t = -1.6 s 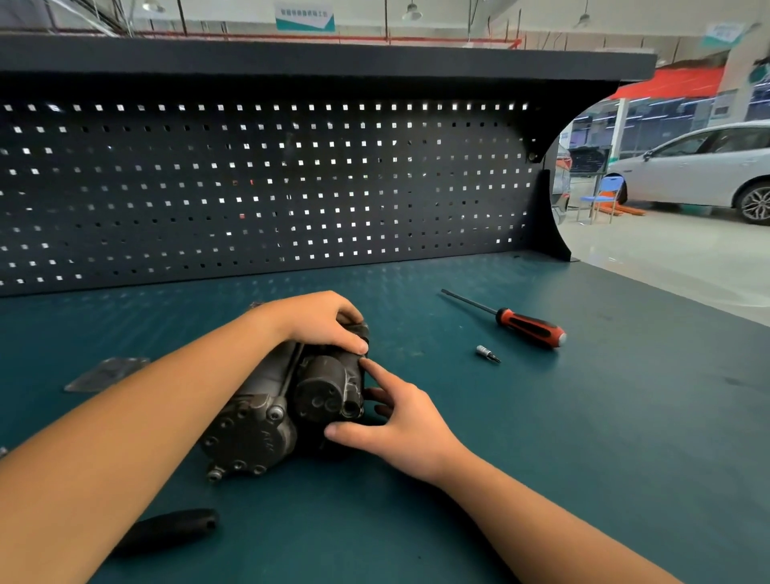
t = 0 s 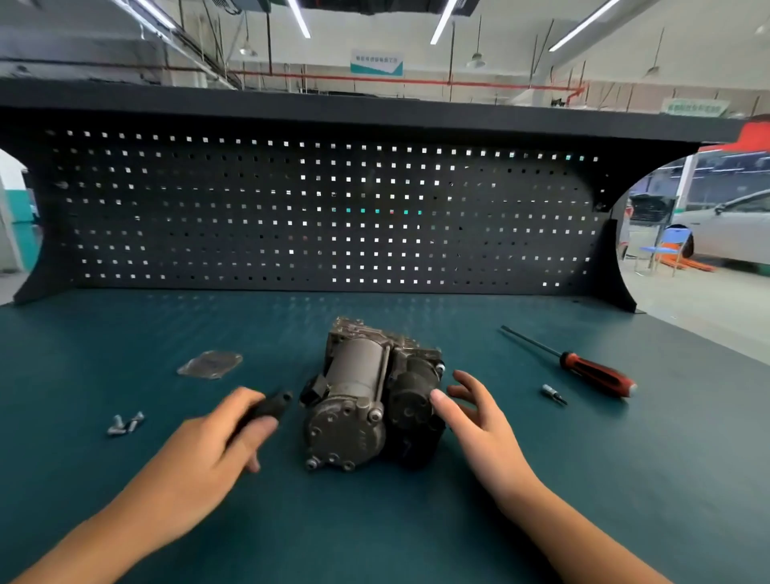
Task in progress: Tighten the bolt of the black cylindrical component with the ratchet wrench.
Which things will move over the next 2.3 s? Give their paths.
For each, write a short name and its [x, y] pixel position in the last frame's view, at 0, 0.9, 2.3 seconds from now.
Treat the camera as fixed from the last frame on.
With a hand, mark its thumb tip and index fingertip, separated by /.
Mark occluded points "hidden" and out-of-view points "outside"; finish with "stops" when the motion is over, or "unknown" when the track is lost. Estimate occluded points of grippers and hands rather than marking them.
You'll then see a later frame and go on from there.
ratchet wrench with black handle: [244, 423] [248, 318] [410, 362]
left hand: [266, 409]/[269, 413] [197, 203]/[218, 249] [401, 275]/[410, 317]
right hand: [430, 391]/[443, 364] [445, 397]/[430, 396] [443, 374]/[431, 406]

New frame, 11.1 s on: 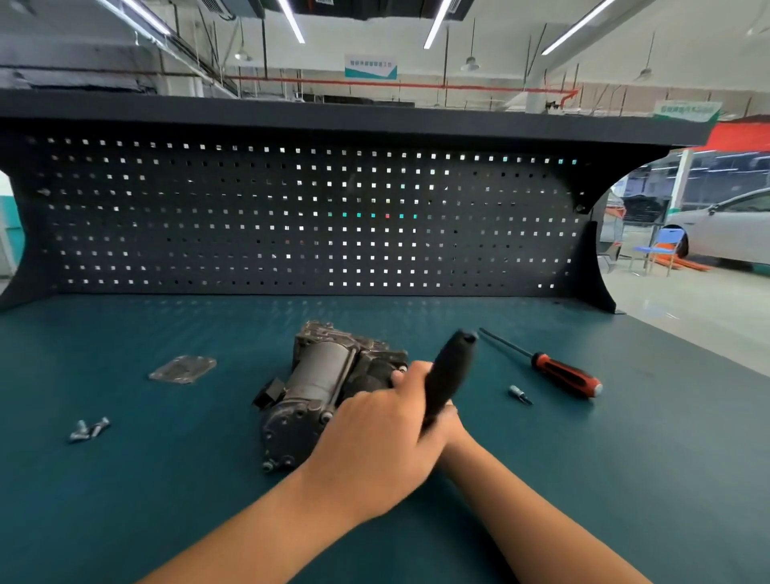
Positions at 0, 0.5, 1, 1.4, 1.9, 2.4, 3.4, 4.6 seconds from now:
ratchet wrench with black handle: hidden [391, 394] [383, 396] [377, 405] [358, 361] [412, 374] [378, 416] [320, 464]
metal compressor assembly with black cylinder: [331, 391] [331, 391] [331, 391] [331, 391] [331, 391] [331, 391] [331, 391] [280, 362]

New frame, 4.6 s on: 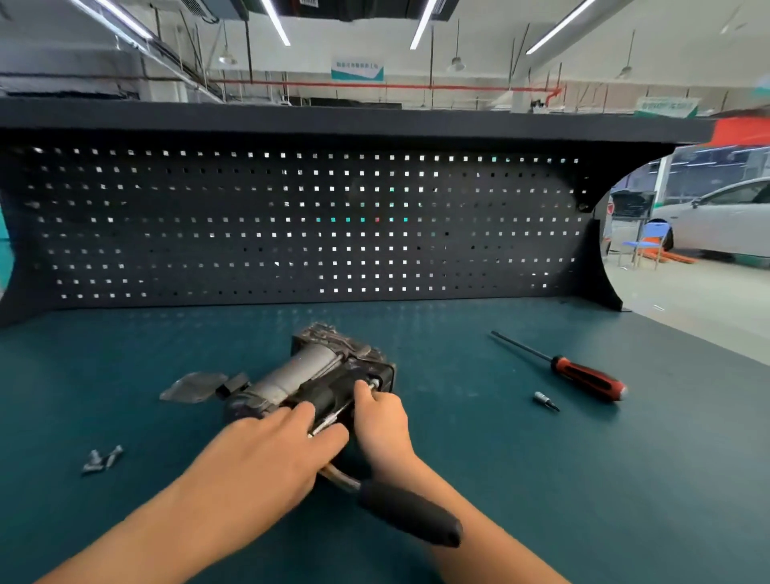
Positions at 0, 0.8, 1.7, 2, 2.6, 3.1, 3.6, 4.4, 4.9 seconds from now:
ratchet wrench with black handle: [359, 488] [333, 434] [360, 443] [359, 436] [237, 399] [379, 528] [377, 519] [359, 444] [348, 411]
metal compressor assembly with black cylinder: [315, 383] [305, 393] stops
left hand: [287, 513]/[321, 470] [341, 455]/[356, 390] [334, 449]/[347, 380] [334, 430]/[319, 372] [309, 413]/[309, 430] [331, 513]/[303, 454] [323, 490]/[318, 453] [340, 465]/[326, 458] [333, 443]/[323, 438]
right hand: [361, 381]/[352, 414] [367, 383]/[359, 413] [357, 376]/[357, 419] [356, 384]/[351, 412] [361, 381]/[368, 412] [359, 381]/[368, 415] [348, 383]/[362, 411] stops

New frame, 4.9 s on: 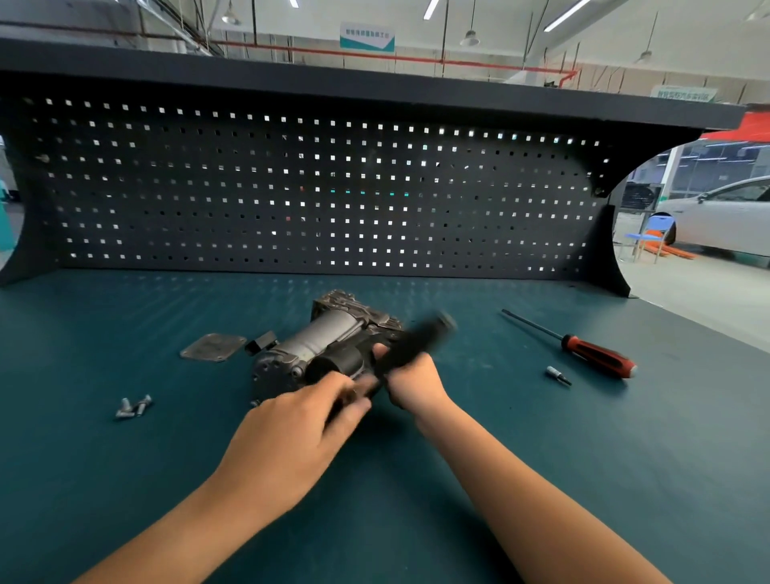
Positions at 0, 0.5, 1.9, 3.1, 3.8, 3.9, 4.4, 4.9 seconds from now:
ratchet wrench with black handle: [381, 367] [336, 330] [414, 438] [365, 363] [406, 439] [402, 465] [266, 370] [400, 456]
left hand: [369, 395]/[355, 393] [355, 383]/[340, 378] [369, 429]/[357, 405] [361, 397]/[351, 402] [349, 436]/[366, 387] [346, 449]/[360, 402] [324, 365]/[330, 408] [344, 450]/[362, 403]

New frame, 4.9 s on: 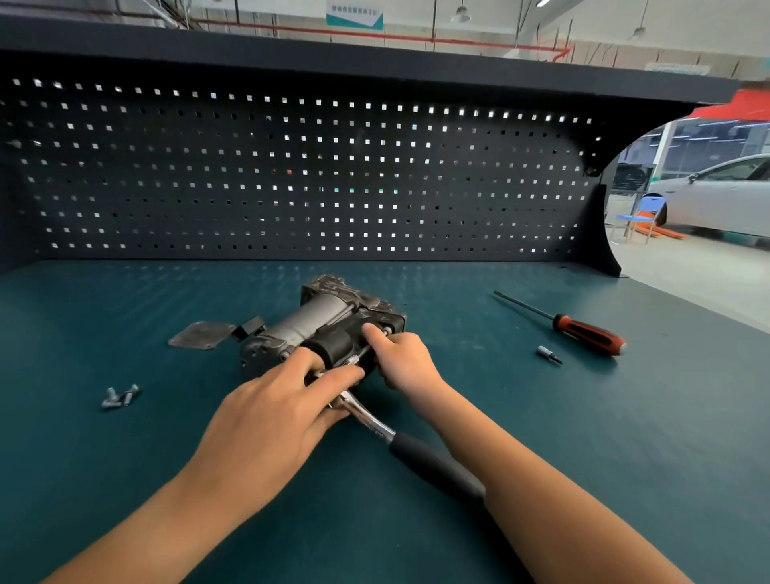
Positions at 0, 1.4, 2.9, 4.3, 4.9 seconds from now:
ratchet wrench with black handle: [391, 437] [280, 328] [393, 410] [374, 372] [264, 350]
left hand: [335, 432]/[352, 385] [331, 361]/[335, 365] [368, 415]/[332, 409] [364, 413]/[343, 392] [332, 366]/[331, 395]
right hand: [362, 324]/[385, 354] [368, 324]/[387, 356] [371, 329]/[384, 362] [364, 327]/[382, 369] [371, 328]/[391, 356]

